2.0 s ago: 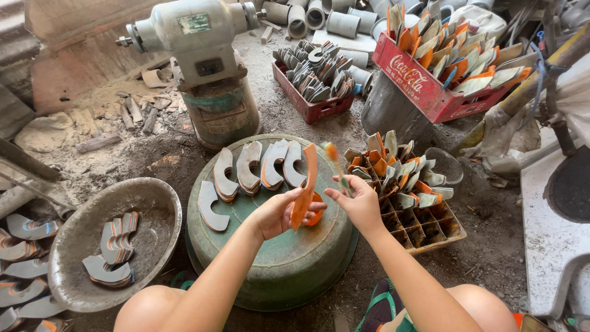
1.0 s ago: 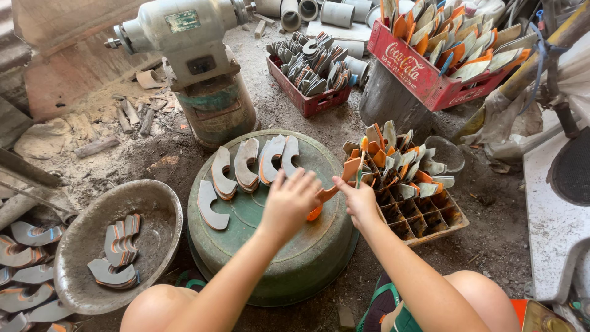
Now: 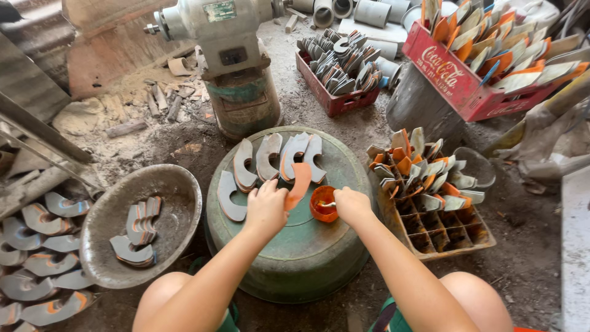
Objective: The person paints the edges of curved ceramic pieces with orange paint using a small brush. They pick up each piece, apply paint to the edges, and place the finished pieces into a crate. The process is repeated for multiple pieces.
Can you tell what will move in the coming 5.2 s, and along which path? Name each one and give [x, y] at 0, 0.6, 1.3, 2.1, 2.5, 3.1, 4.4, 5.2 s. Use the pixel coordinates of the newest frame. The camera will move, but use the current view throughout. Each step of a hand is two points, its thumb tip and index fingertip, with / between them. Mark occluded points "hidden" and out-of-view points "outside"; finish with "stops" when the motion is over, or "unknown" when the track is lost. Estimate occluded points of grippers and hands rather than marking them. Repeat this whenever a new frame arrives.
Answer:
orange curved piece: [300, 185] [304, 186] [313, 188] [311, 185] [322, 186] [321, 181] [326, 193] [318, 187]
green and white toothbrush: [332, 204] [354, 201] [342, 210] [351, 203] [354, 198] [335, 210] [360, 192] [352, 198]
left hand: [287, 212]/[287, 192] [292, 212]/[291, 195] [299, 214]/[299, 195] [299, 212]/[298, 193] [300, 210]/[306, 193] [302, 210]/[299, 172] [296, 212]/[307, 195] [286, 204]/[300, 188]
right hand: [341, 201]/[340, 200] [365, 209]/[368, 208] [352, 220]/[356, 216] [359, 215]/[362, 205] [362, 212]/[362, 207] [350, 221]/[349, 213] [368, 205]/[367, 198] [370, 206]/[369, 201]

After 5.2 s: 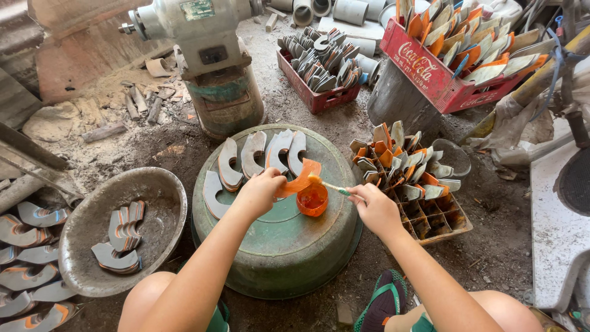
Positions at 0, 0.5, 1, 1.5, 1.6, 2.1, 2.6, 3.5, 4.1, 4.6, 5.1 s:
orange curved piece: [303, 181] [306, 182] [309, 182] [312, 191] [310, 191] [312, 192] [310, 177] [304, 186] [407, 207] [400, 199] [392, 199]
green and white toothbrush: [336, 188] [345, 180] [345, 181] [347, 182] [352, 178] [344, 184] [356, 175] [321, 203] [352, 207] stops
left hand: [273, 200]/[286, 182] [275, 202]/[288, 183] [278, 202]/[290, 184] [273, 201]/[288, 194] [273, 203]/[288, 193] [278, 198]/[291, 192] [282, 201]/[292, 181] [304, 201]/[307, 190] [409, 210]/[409, 209] [404, 199]/[403, 203] [399, 201]/[393, 207]
right hand: [354, 195]/[352, 190] [356, 194]/[353, 188] [360, 190]/[357, 184] [359, 194]/[357, 188] [361, 191]/[359, 185] [363, 193]/[361, 188] [367, 190]/[365, 183] [327, 206]/[330, 202] [489, 168]/[487, 159] [468, 185]/[469, 176] [433, 196]/[434, 193]

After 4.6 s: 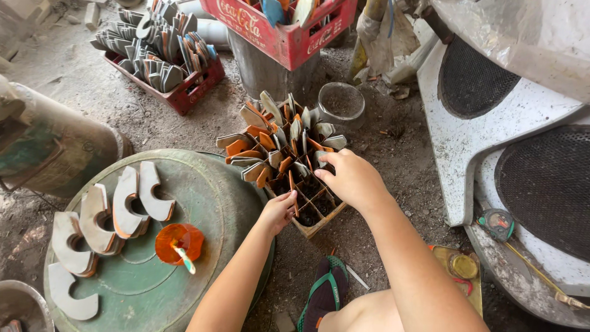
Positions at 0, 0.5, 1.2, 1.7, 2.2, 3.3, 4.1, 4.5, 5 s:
orange curved piece: [293, 192] [297, 188] [311, 181] [309, 184] stops
left hand: [295, 192]/[300, 194] [302, 189]/[303, 195] [312, 181]/[300, 184] [297, 183]/[294, 187] [303, 202]/[308, 188] [310, 193]/[308, 190] [312, 194]/[308, 191] [312, 195]/[308, 190] [307, 192]/[305, 188]
right hand: [318, 175]/[323, 159] [312, 185]/[315, 180] [314, 198]/[321, 199] [311, 193]/[316, 193] [312, 192]/[315, 193] [314, 174]/[318, 175] stops

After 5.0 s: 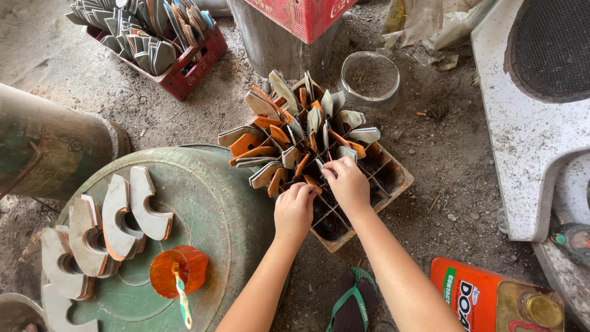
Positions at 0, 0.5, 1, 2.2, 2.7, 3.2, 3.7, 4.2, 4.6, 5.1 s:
grey curved pieces: [57, 314] [57, 314] [57, 314] [57, 314] [57, 314] [57, 314] [57, 314] [57, 314] [57, 314] [107, 290]
left hand: [314, 194]/[312, 189] [317, 188]/[317, 186] [317, 191]/[318, 182] [327, 193]/[319, 172] [315, 191]/[318, 172] [312, 195]/[312, 176] [305, 199]/[311, 183] [307, 190]/[313, 176] [294, 211]/[292, 196] [117, 280]/[98, 266]
right hand: [324, 170]/[327, 168] [323, 170]/[328, 166] [323, 169]/[327, 165] [323, 169]/[326, 165] [323, 169]/[326, 165] [323, 166]/[329, 166] [323, 163]/[328, 161] [323, 165]/[329, 163] [326, 162]/[331, 160] [284, 227]/[289, 218]

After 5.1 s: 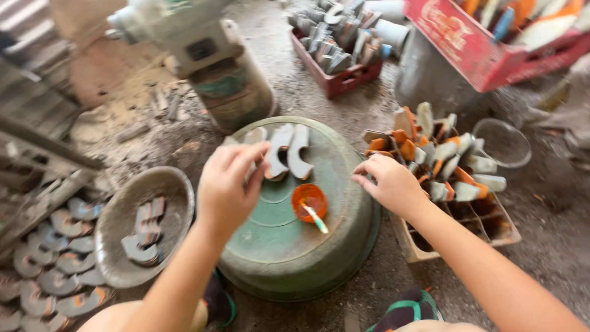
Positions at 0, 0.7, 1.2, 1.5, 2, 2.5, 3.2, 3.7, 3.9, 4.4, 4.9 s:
grey curved pieces: [203, 211] [229, 214] [201, 212] [193, 233] [133, 240] [126, 243] [153, 215] [136, 233] [134, 227] [125, 227] [141, 221]
orange curved piece: hidden hidden [193, 216] [189, 242] [174, 285] [117, 291] stops
left hand: [265, 166]/[263, 150] [191, 182]/[196, 171] [228, 200]/[242, 209] [210, 219]/[217, 217] [152, 243]/[158, 232] [159, 243]/[155, 228] [188, 229]/[187, 206] [159, 232]/[169, 208] [161, 234]/[169, 210] [150, 238]/[153, 216] [146, 229]/[162, 218]
right hand: [357, 181]/[360, 176] [238, 237]/[252, 221] [235, 226]/[234, 221] [218, 231]/[221, 226] [194, 252]/[207, 231] [180, 234]/[180, 223] [196, 192]/[195, 187] [183, 198]/[187, 181] [178, 193]/[182, 178] [176, 190]/[170, 193] [192, 169]/[193, 186]

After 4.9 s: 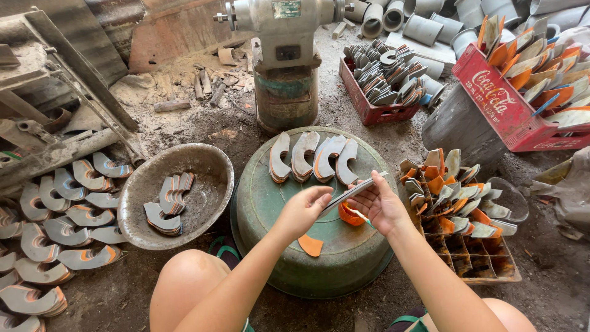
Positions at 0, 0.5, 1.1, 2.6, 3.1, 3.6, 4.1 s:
grey curved pieces: [353, 192] [359, 192] [357, 189] [333, 219] [347, 211] [348, 211] [338, 199]
left hand: [329, 198]/[332, 195] [342, 213]/[344, 211] [341, 205]/[348, 206] [325, 224]/[338, 222] [342, 218]/[353, 215] [342, 221]/[350, 218] [331, 212]/[342, 207]
right hand: [376, 171]/[360, 182] [375, 175]/[359, 184] [378, 173]/[355, 183] [375, 214]/[373, 214] [361, 221]/[372, 220] [365, 216]/[374, 218] [381, 220]/[389, 219]

